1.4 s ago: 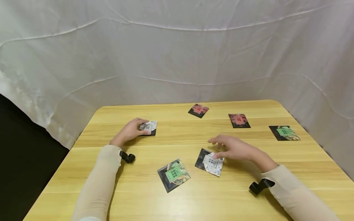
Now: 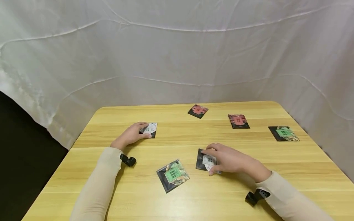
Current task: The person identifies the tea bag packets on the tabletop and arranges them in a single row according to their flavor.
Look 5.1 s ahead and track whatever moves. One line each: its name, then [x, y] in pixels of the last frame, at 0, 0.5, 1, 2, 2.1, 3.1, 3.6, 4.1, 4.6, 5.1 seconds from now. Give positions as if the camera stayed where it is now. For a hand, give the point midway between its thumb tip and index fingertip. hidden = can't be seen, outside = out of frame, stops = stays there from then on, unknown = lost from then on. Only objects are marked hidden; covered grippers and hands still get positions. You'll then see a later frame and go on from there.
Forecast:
white and black tea bag packet: [209, 161] [208, 157] [213, 158] [215, 152] [214, 151] [207, 146] [201, 144] [194, 141] [189, 140] [182, 138]
right hand: [205, 162] [208, 158] [209, 159] [209, 152] [208, 151] [202, 145] [196, 143] [189, 142] [184, 140] [177, 138]

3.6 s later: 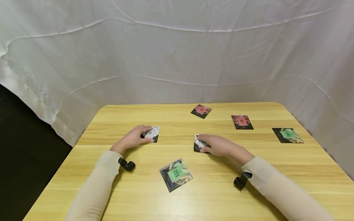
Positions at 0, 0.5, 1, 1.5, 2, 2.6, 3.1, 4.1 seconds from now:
white and black tea bag packet: [204, 144] [197, 141] [193, 140] [185, 138] [179, 136] [176, 135] [174, 135] [170, 135]
right hand: [199, 143] [193, 142] [187, 140] [181, 138] [175, 137] [170, 136] unknown

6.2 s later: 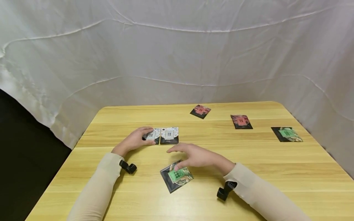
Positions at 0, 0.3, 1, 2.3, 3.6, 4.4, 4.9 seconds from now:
green and black tea bag packet: [177, 176] [177, 176] [177, 176] [179, 173] [183, 169] [186, 167] [189, 161]
right hand: [171, 160] [172, 169] [172, 179] [175, 175] [180, 170] [180, 169] [184, 163]

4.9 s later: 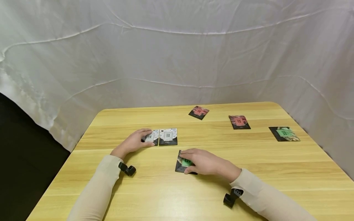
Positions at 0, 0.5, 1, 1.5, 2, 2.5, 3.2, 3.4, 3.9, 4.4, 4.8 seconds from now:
green and black tea bag packet: [188, 162] [190, 159] [190, 156] [191, 154] [193, 148] [192, 143] [191, 139] [190, 138] [188, 137] stops
right hand: [183, 164] [185, 160] [186, 158] [186, 156] [188, 149] [187, 145] [185, 140] [184, 139] [183, 138] stops

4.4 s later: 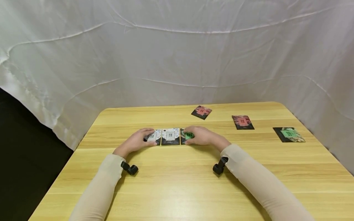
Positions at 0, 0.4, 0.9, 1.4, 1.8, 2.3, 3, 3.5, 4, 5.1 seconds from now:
right hand: [184, 137] [184, 136] [190, 134] [202, 132] [212, 130] [224, 129] [249, 125] [267, 124] [281, 125] [283, 131]

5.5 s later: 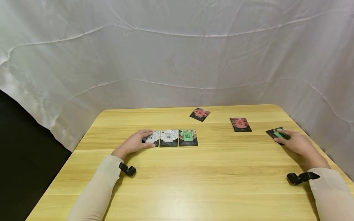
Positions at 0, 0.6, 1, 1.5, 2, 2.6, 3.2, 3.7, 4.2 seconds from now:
green and black tea bag packet: [280, 136] [276, 137] [273, 138] [268, 140] [264, 141] [258, 144] [251, 145] [246, 144] [238, 143]
right hand: [278, 133] [271, 134] [268, 135] [262, 137] [257, 140] [252, 141] [245, 143] [240, 143] [232, 142]

